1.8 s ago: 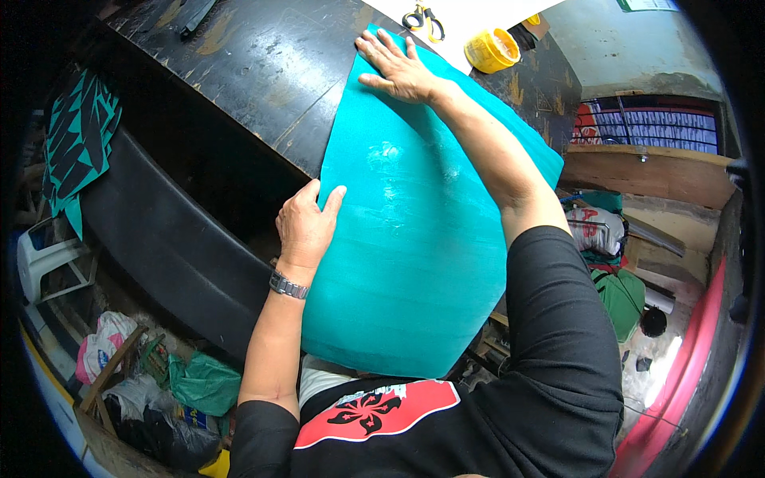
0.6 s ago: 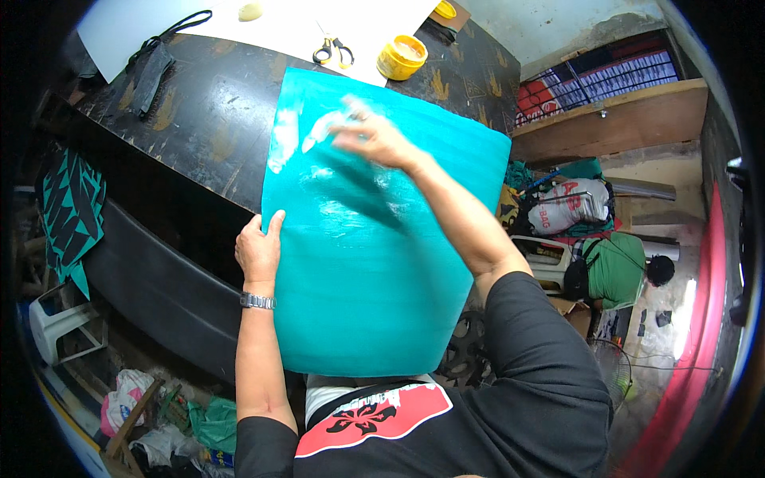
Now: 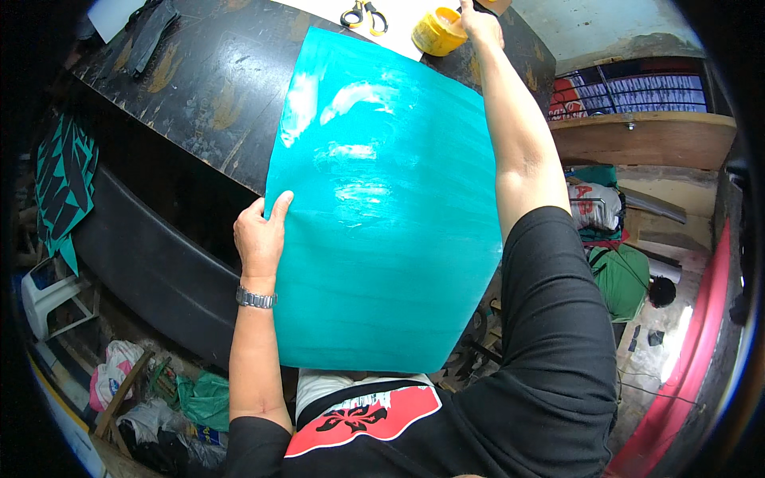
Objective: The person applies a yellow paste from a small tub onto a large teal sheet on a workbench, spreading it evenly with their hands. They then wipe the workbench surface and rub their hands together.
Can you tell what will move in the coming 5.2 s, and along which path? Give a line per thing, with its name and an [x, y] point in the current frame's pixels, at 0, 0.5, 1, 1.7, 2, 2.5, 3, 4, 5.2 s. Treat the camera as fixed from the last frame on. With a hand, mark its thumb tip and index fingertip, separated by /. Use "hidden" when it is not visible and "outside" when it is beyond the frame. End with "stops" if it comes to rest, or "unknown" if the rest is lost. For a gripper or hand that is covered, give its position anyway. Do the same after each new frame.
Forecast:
yellow paste tub: [439, 32] [442, 35] [442, 35] [442, 35] [442, 35] [442, 35] [434, 35] [448, 47] [452, 71]
large teal sheet: [382, 206] [383, 212] [377, 221] [399, 215] [396, 203] [393, 207] [381, 196] [378, 212] [384, 220]
left hand: [290, 193]/[275, 216] [290, 191]/[271, 219] [279, 229]/[283, 229] [274, 222]/[281, 222] stops
right hand: [459, 8]/[472, 19] [394, 135]/[416, 102] [314, 131]/[340, 78] [311, 200]/[288, 183] [381, 131]/[371, 113] [341, 178]/[334, 152] [428, 50]/[430, 7] [425, 19]/[441, 1] [318, 196]/[329, 129]

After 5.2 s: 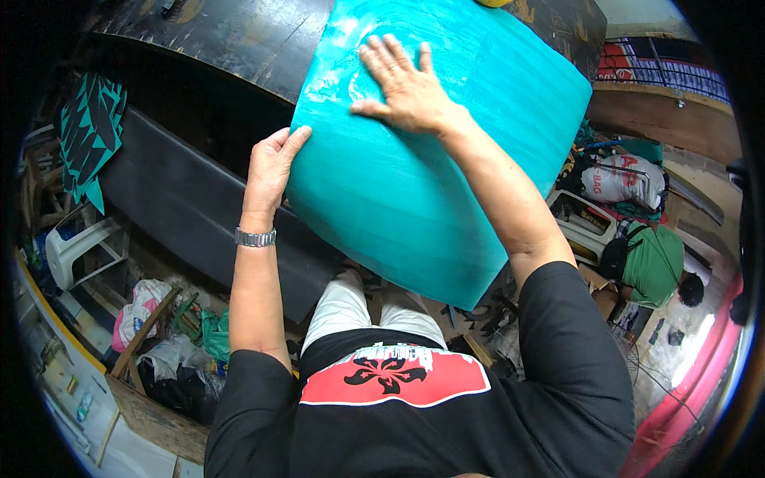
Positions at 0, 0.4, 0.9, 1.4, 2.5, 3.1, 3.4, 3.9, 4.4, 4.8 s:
large teal sheet: [424, 137] [427, 136] [424, 132] [428, 131] [427, 136] [431, 139] [426, 153] [425, 141] [428, 136] [430, 132]
left hand: [307, 129]/[315, 134] [294, 139]/[308, 136] [292, 136]/[303, 134] [289, 142]/[305, 142] [282, 174]/[292, 157] [285, 170]/[289, 156] [278, 175]/[288, 154] [277, 177]/[279, 158] [280, 178]/[279, 161] [276, 179]/[277, 164]
right hand: [355, 110]/[368, 47] [311, 154]/[309, 91] [378, 52]/[402, 18] [355, 61]/[384, 17] [375, 87]/[414, 48] [313, 138]/[318, 80] [407, 188]/[399, 158] [452, 179]/[450, 151] [469, 158]/[468, 148] [383, 173]/[435, 136]

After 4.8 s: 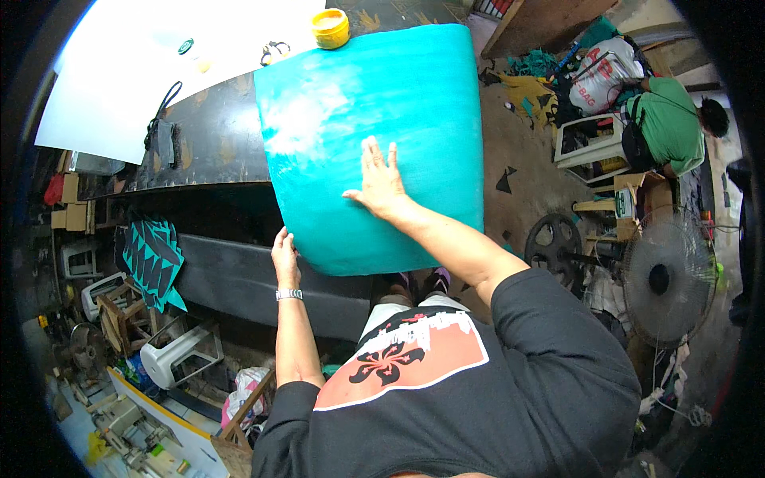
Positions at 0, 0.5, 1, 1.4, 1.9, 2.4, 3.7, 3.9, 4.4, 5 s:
yellow paste tub: [330, 29] [330, 29] [330, 29] [330, 29] [330, 29] [298, 52] [252, 85] stops
left hand: [290, 234]/[289, 226] [265, 181]/[264, 172] [263, 189]/[249, 184] [256, 207]/[246, 201] [252, 212]/[242, 200] [245, 135]/[243, 107] [247, 132]/[235, 111] [248, 128]/[236, 111] [210, 199]/[212, 194] [337, 341]/[352, 345]
right hand: [345, 193]/[364, 150] [412, 127]/[443, 95] [415, 137]/[448, 99] [440, 107]/[477, 85] [362, 66]/[398, 25] [281, 47]/[309, 25] [258, 62]/[283, 25] [309, 52]/[329, 31] [510, 132]/[531, 117] [524, 277]/[537, 259]

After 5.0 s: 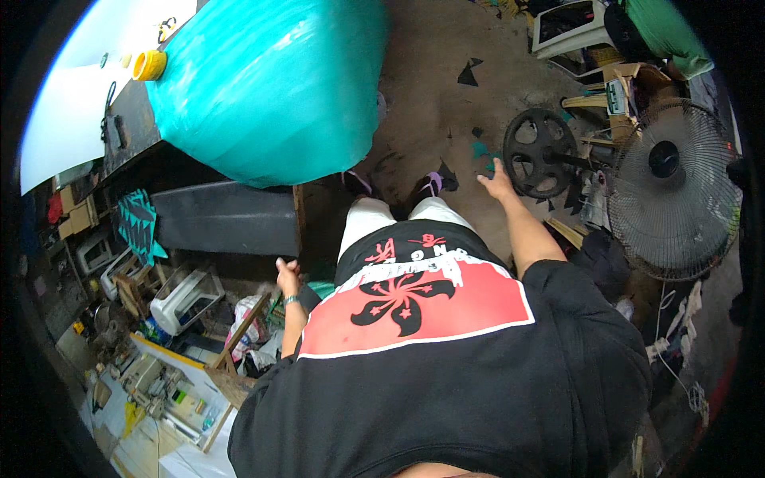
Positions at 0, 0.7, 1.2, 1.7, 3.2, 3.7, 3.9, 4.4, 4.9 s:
left hand: [275, 258]/[294, 260] [296, 214]/[291, 230] [321, 211]/[320, 213] [385, 217]/[383, 223] outside outside outside outside outside
right hand: [478, 176]/[497, 155] [498, 171]/[510, 164] [497, 111]/[505, 103] [492, 45]/[497, 45] outside outside outside outside outside

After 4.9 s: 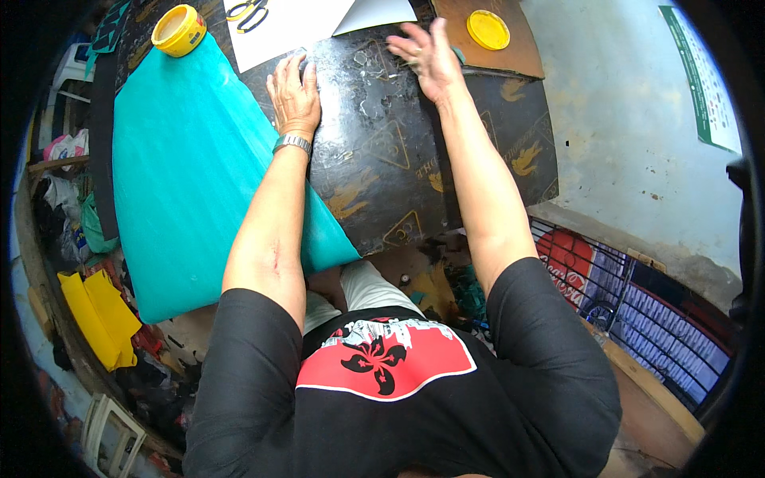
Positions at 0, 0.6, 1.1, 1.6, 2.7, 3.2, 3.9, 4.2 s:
left hand: [308, 67]/[299, 55] [312, 66]/[296, 52] [319, 67]/[298, 52] [321, 67]/[300, 52] [327, 70]/[300, 52] [323, 66]/[296, 49] [318, 66]/[289, 50] [316, 66]/[289, 50]
right hand: [437, 25]/[404, 28] [327, 96]/[341, 58] [364, 83]/[396, 49] [439, 39]/[437, 30] unknown

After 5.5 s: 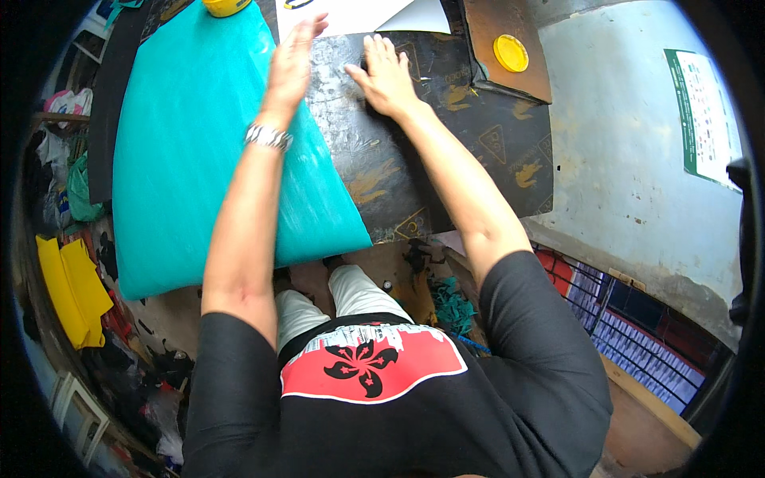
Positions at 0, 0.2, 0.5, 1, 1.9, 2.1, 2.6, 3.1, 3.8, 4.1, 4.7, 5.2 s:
left hand: [299, 27]/[317, 18] [173, 162]/[200, 125] [206, 335]/[211, 328] [268, 353]/[266, 349] [277, 340]/[279, 339] [271, 329]/[273, 326] [281, 340]/[280, 338] [281, 337]/[280, 334] [284, 337]/[284, 333] [286, 341]/[283, 338] [268, 325]/[268, 322] [269, 318]/[265, 313]
right hand: [344, 74]/[367, 41] [331, 101]/[348, 59] [368, 148]/[368, 114] [339, 151]/[336, 112] [365, 145]/[377, 100] [379, 192]/[378, 146] [391, 81]/[416, 51] [404, 54]/[436, 38] [350, 141]/[347, 104] [326, 92]/[335, 54] [391, 159]/[396, 120] [401, 203]/[404, 161]

